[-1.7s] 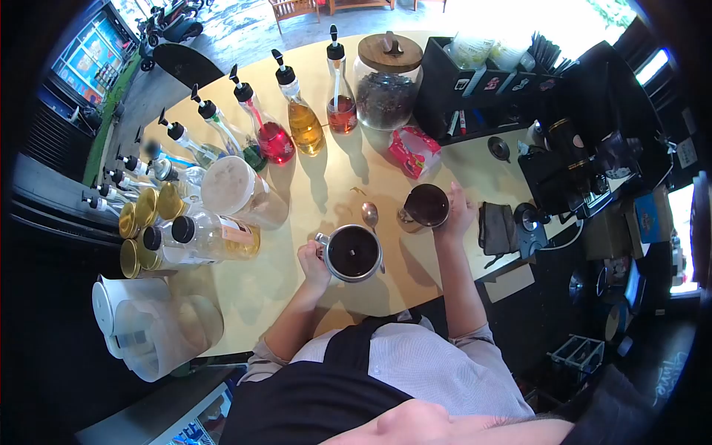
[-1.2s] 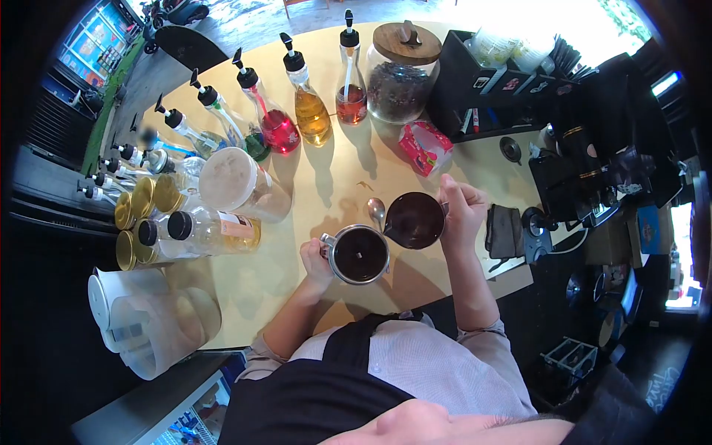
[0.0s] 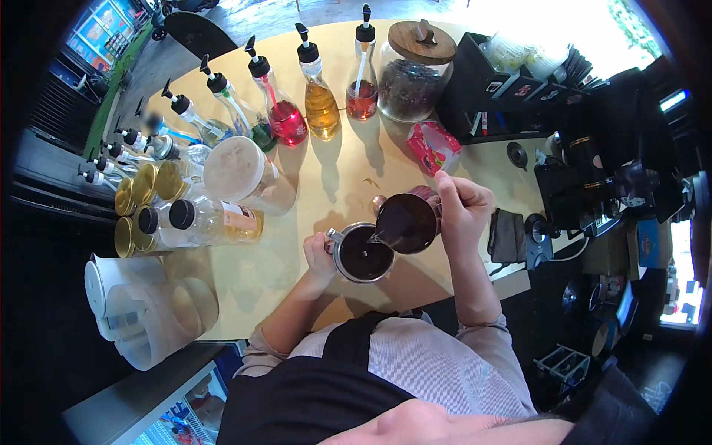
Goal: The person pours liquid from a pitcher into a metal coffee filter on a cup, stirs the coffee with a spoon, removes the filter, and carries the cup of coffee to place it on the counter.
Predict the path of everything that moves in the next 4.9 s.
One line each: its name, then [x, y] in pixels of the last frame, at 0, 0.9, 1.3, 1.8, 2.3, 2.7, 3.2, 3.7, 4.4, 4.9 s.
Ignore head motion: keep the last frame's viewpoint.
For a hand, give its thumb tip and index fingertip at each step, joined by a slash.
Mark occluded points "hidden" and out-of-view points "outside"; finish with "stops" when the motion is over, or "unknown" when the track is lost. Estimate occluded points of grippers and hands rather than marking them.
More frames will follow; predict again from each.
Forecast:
small steel pitcher: [409, 221] [406, 223] [408, 229] [413, 239] [423, 234] [415, 222] [407, 225] [411, 234] [423, 243] [425, 241]
right hand: [440, 171]/[438, 198] [437, 172]/[435, 200] [440, 177]/[445, 207] [448, 191]/[439, 212] [461, 189]/[457, 213] [449, 175]/[452, 206] [442, 176]/[449, 207] [446, 184]/[454, 215] [461, 196]/[464, 226] [463, 196]/[461, 223]

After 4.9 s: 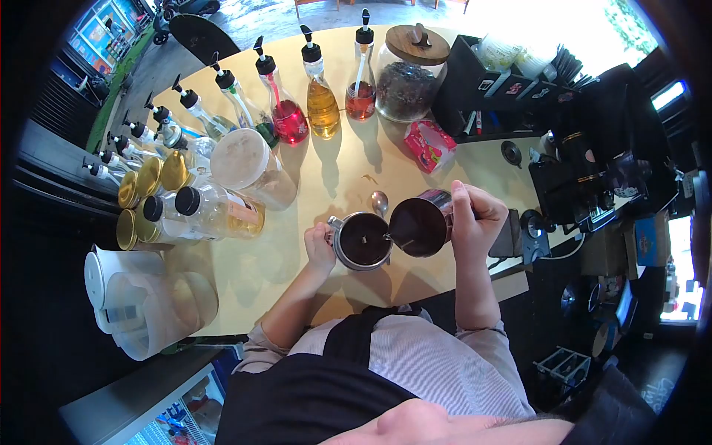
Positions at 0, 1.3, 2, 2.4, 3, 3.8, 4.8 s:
small steel pitcher: [422, 224] [402, 217] [411, 228] [416, 227] [409, 218] [408, 228] [419, 216]
right hand: [457, 180]/[456, 207] [436, 169]/[439, 199] [445, 182]/[453, 214] [450, 183]/[459, 214] [443, 172]/[447, 202] [441, 180]/[447, 213] [453, 172]/[462, 205]

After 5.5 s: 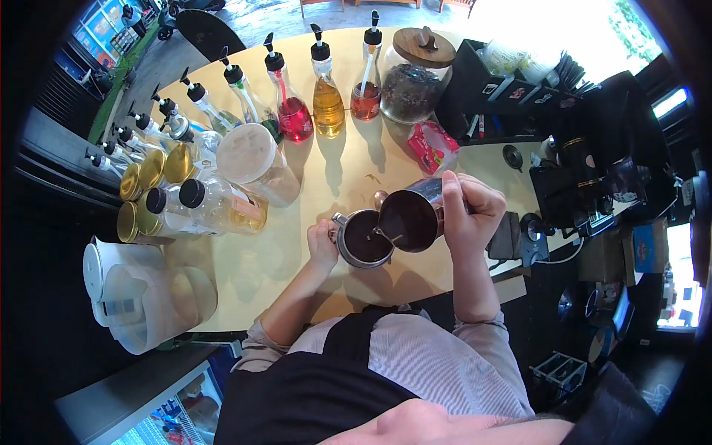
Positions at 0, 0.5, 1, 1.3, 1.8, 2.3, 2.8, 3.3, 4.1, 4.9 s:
small steel pitcher: [412, 217] [424, 225] [423, 213] [414, 208] [408, 218] [425, 212] [425, 208] stops
metal spoon: [379, 198] [379, 198] [379, 198] [379, 198] [379, 198] [379, 198] [379, 198] [379, 198] [449, 245] [562, 288]
left hand: [321, 214]/[344, 228] [321, 215]/[341, 232] [322, 214]/[338, 233] [322, 214]/[340, 232] [322, 215]/[342, 230] [322, 214]/[340, 233] [317, 208]/[331, 212] [372, 269]/[327, 238] [382, 248]/[332, 210] [385, 242]/[356, 223]
right hand: [447, 170]/[451, 202] [460, 181]/[461, 213] [457, 167]/[461, 199] [447, 161]/[449, 191] [441, 170]/[448, 202] [454, 186]/[451, 206] [454, 191]/[450, 205] [411, 258]/[412, 249] [401, 248]/[404, 238] [434, 244]/[436, 240]

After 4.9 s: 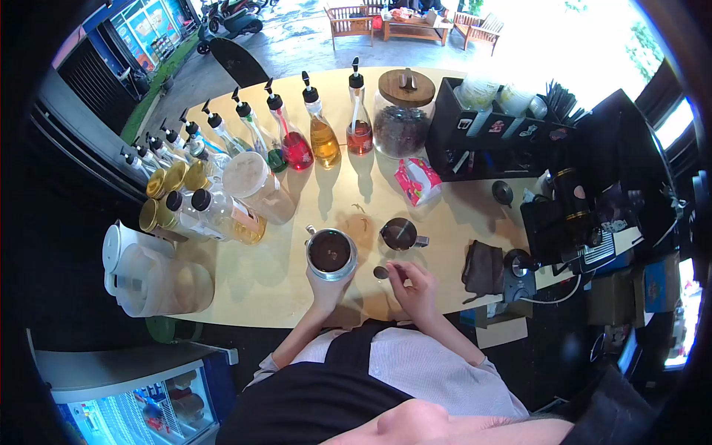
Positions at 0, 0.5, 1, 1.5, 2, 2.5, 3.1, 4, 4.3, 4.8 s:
metal spoon: [390, 276] [396, 232] [363, 242] [354, 244] [351, 242] [350, 246] stops
right hand: [392, 266]/[393, 262] [422, 233]/[422, 222] [364, 239]/[363, 233] [363, 239]/[361, 236] [360, 237]/[358, 235] [361, 245]/[361, 242] [359, 248]/[360, 243] [357, 259]/[356, 249] [357, 260]/[356, 250] [359, 253]/[358, 246]

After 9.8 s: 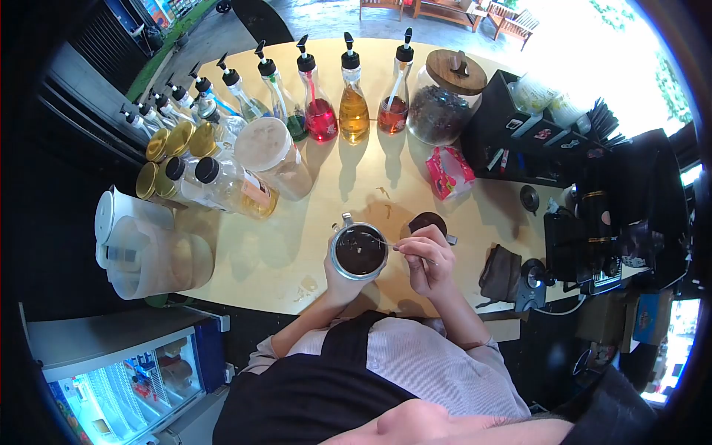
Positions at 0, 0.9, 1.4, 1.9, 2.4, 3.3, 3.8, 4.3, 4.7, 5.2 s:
right hand: [404, 249]/[403, 244] [402, 251]/[402, 247] [398, 256]/[399, 251] [397, 259]/[397, 254] stops

